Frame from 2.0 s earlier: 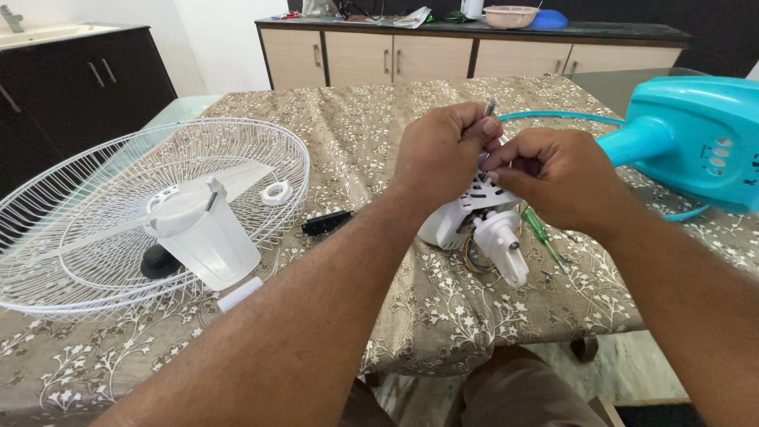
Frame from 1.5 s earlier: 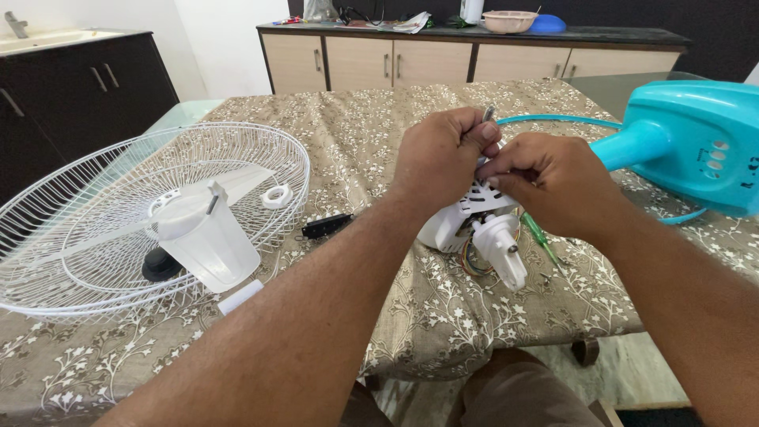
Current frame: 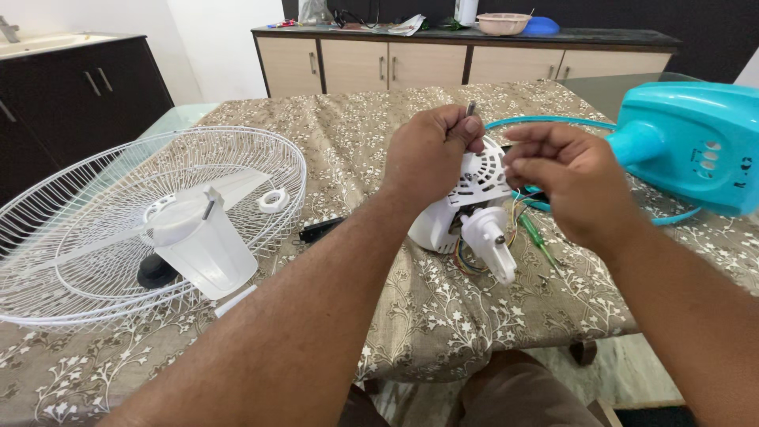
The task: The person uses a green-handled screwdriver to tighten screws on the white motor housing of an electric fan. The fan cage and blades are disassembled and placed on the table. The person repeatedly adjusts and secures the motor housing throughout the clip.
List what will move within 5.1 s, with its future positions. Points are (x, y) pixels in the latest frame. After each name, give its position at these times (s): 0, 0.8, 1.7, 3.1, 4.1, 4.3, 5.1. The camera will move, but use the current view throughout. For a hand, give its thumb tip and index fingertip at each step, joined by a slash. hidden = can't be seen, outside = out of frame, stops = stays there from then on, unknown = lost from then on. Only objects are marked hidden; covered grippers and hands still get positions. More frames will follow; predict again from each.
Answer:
green-handled screwdriver: (540, 241) (534, 214) (501, 109) (484, 114) (484, 113) (474, 111) (485, 110)
right hand: (520, 165)/(509, 145) (539, 227)/(553, 234) (490, 115)/(528, 67) (468, 86)/(495, 70) (466, 81)/(496, 72) (486, 94)/(493, 73) (474, 90)/(501, 66)

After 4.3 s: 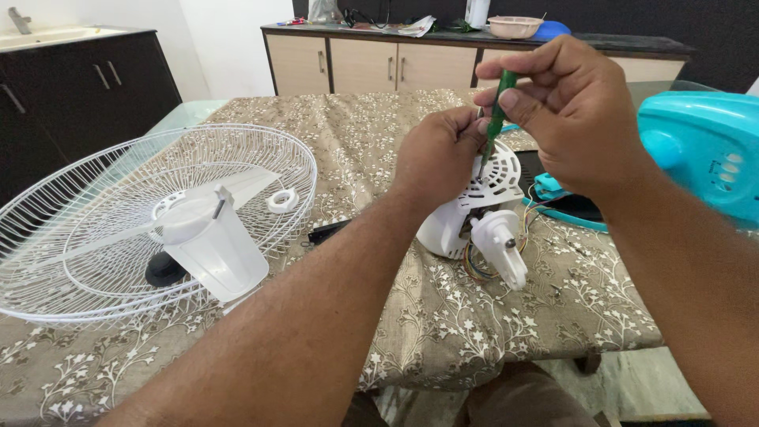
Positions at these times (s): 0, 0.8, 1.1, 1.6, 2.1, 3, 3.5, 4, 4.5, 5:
green-handled screwdriver: (496, 117) (506, 116) (491, 120) (490, 118) (501, 117) (604, 134) hidden hidden hidden hidden
right hand: (508, 100)/(516, 79) (493, 96)/(523, 72) (491, 106)/(507, 75) (494, 108)/(504, 81) (494, 106)/(526, 81) (571, 134)/(577, 113) (480, 236)/(517, 258) (484, 230)/(514, 255) (489, 225)/(511, 246) (493, 221)/(511, 240)

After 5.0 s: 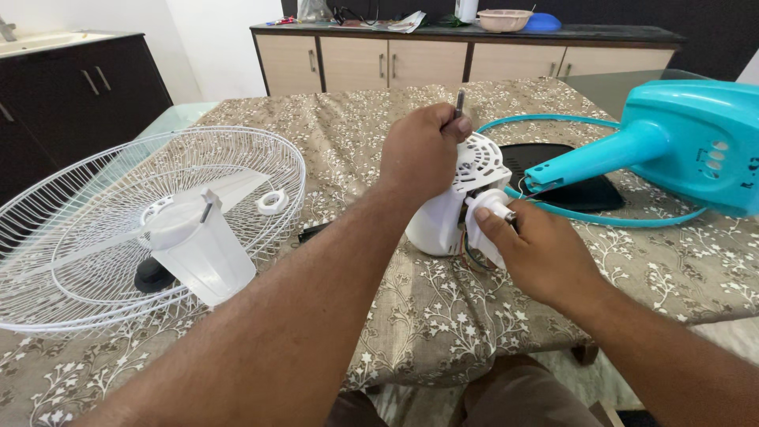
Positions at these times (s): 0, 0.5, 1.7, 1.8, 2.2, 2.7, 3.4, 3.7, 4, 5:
green-handled screwdriver: hidden hidden (480, 106) (474, 105) (476, 102) (465, 106) (464, 112) (490, 105) (564, 122) hidden
left hand: (466, 119)/(461, 131) (469, 119)/(467, 141) (469, 119)/(466, 130) (466, 120)/(464, 127) (467, 117)/(463, 131) (459, 120)/(458, 131) (461, 119)/(461, 124) (463, 114)/(462, 131) (461, 111)/(454, 129) (454, 109)/(441, 130)
right hand: (479, 214)/(499, 232) (519, 172)/(537, 206) (461, 95)/(477, 44) (481, 93)/(480, 54) (460, 80)/(480, 51) (452, 84)/(465, 57) (455, 105)/(471, 67) (473, 98)/(513, 56) (543, 99)/(586, 75) (582, 238)/(594, 232)

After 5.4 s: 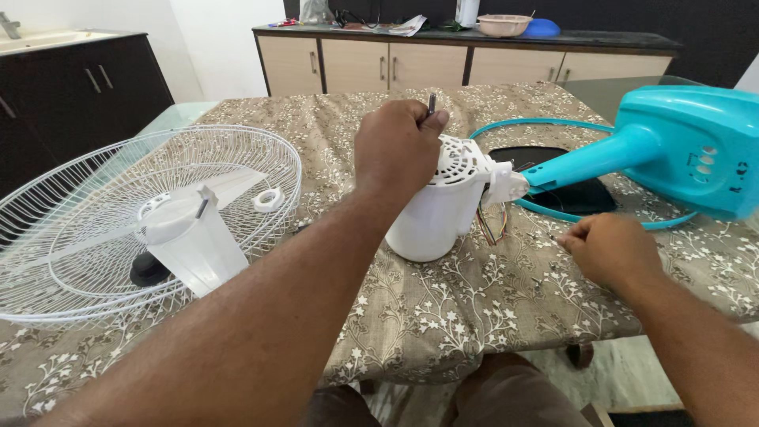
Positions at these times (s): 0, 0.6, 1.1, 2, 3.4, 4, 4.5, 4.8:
white fan motor housing: (441, 202) (434, 213) (432, 219) stops
left hand: (444, 113)/(435, 131) (450, 126)/(433, 146) (446, 136)/(436, 148) (452, 140)/(431, 154) (468, 139)/(440, 159) (481, 153)/(452, 153) (480, 146)/(460, 156) (482, 142)/(461, 154)
right hand: (560, 239)/(572, 237) (461, 187)/(464, 177) (459, 199)/(463, 191) (452, 204)/(459, 198) (452, 194)/(458, 188) (463, 201)/(467, 194) stops

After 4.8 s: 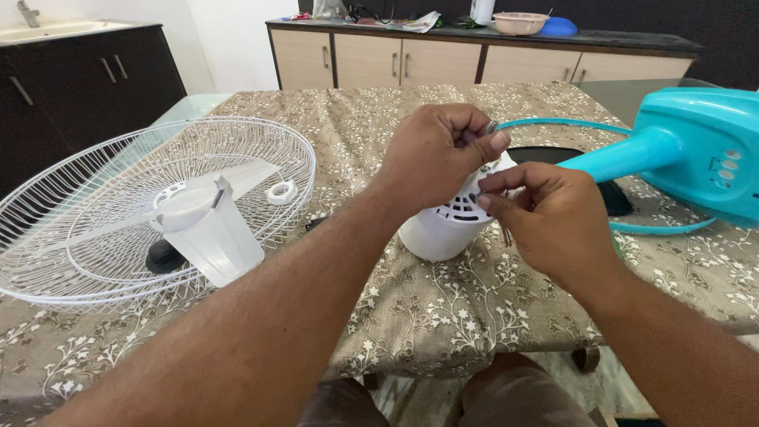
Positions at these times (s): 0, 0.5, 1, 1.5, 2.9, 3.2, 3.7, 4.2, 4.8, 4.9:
small metal screw: (474, 195) (476, 192) (487, 170) (476, 190) (475, 191) (475, 192) hidden hidden hidden hidden
left hand: (507, 137)/(484, 149) (507, 131)/(488, 145) (510, 133)/(489, 142) (508, 129)/(488, 145) (509, 130)/(491, 142) (507, 130)/(492, 141) (500, 125)/(485, 132) (496, 123)/(475, 124) (474, 133)/(465, 138) (472, 139)/(460, 151)
right hand: (485, 203)/(485, 196) (486, 198)/(488, 190) (494, 179)/(496, 175) (487, 196)/(484, 184) (488, 191)/(487, 193) (482, 196)/(492, 185) (495, 168)/(491, 143) (474, 152)/(465, 143) (466, 129)/(463, 129) (472, 123)/(468, 127)

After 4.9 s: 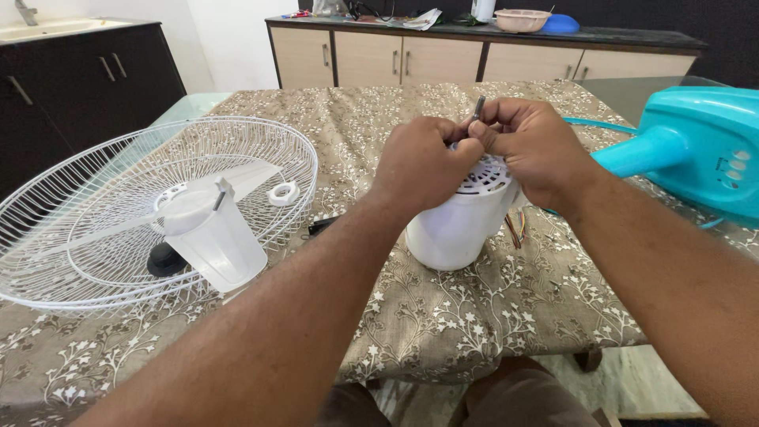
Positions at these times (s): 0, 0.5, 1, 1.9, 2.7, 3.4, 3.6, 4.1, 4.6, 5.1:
green-handled screwdriver: (620, 253) (620, 253) (620, 253) (630, 272) (547, 121) (488, 112) (488, 112) (486, 107) (493, 110) (481, 105)
right hand: (475, 125)/(470, 129) (476, 126)/(473, 119) (458, 229)/(482, 176) (588, 202)/(615, 200) (570, 104)/(563, 109) (478, 89)/(503, 46) (490, 98)/(502, 58) (470, 93)/(490, 46) (477, 90)/(503, 42) (485, 99)/(492, 56)

